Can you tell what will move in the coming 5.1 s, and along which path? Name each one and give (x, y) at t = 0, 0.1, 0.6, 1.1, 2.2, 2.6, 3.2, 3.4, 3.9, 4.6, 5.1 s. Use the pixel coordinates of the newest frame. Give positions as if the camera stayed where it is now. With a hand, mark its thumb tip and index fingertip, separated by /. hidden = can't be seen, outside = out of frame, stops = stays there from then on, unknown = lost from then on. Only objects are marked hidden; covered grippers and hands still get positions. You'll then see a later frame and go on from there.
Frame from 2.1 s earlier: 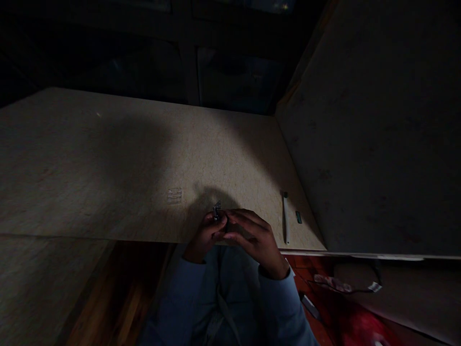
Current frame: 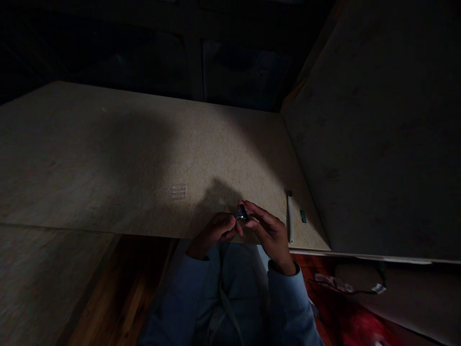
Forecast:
metal razor handle: (235, 219) (235, 220) (244, 222) (246, 223) (237, 219) (239, 220) (238, 217) (244, 217) (267, 207) (273, 211) (273, 208)
dark razor blade cartridge: (243, 211) (244, 214) (251, 218) (252, 220) (245, 210) (248, 214) (244, 201) (248, 196) (270, 187) (269, 191) (270, 191)
left hand: (233, 217)/(240, 236) (235, 217)/(241, 237) (244, 220)/(247, 239) (247, 223)/(251, 237) (237, 213)/(243, 227) (238, 214)/(245, 227) (241, 211)/(245, 219) (249, 206)/(248, 211) (273, 194)/(270, 199) (277, 198)/(273, 197) (269, 195)/(267, 195)
right hand: (246, 222)/(245, 203) (247, 223)/(245, 204) (255, 227)/(250, 211) (256, 225)/(252, 211) (250, 218)/(247, 203) (251, 220)/(249, 204) (269, 222)/(265, 209) (274, 224)/(269, 213) (293, 223)/(287, 219) (295, 223)/(289, 216) (295, 222)/(291, 218)

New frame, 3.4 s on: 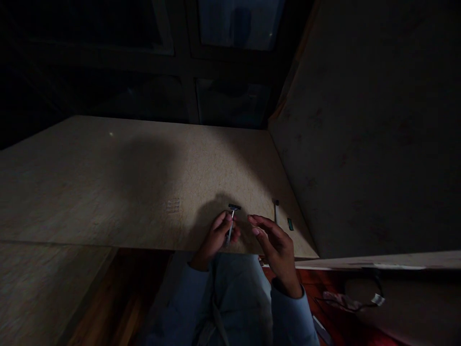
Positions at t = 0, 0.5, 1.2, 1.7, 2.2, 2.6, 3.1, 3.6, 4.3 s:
metal razor handle: (230, 226) (254, 217) (262, 220) stops
dark razor blade cartridge: (235, 207) (257, 198) (258, 201) stops
clear plastic blade cover: (173, 206) (173, 206) (173, 206) (173, 206) (172, 208) (173, 205) (215, 210) (281, 210) hidden
left hand: (233, 215)/(236, 220) (259, 204)/(257, 209) (264, 207)/(262, 207) (256, 205)/(255, 205) (179, 212)/(170, 198) (177, 212)/(170, 196) (224, 216)/(217, 198) (290, 218)/(284, 199) (296, 210)/(290, 204)
right hand: (254, 230)/(251, 220) (278, 230)/(274, 228) (281, 231)/(277, 225) (281, 230)/(279, 227) (281, 241)/(282, 231) (282, 243)/(283, 232) (285, 238)/(284, 232) (300, 242)/(294, 236) (300, 247)/(293, 240)

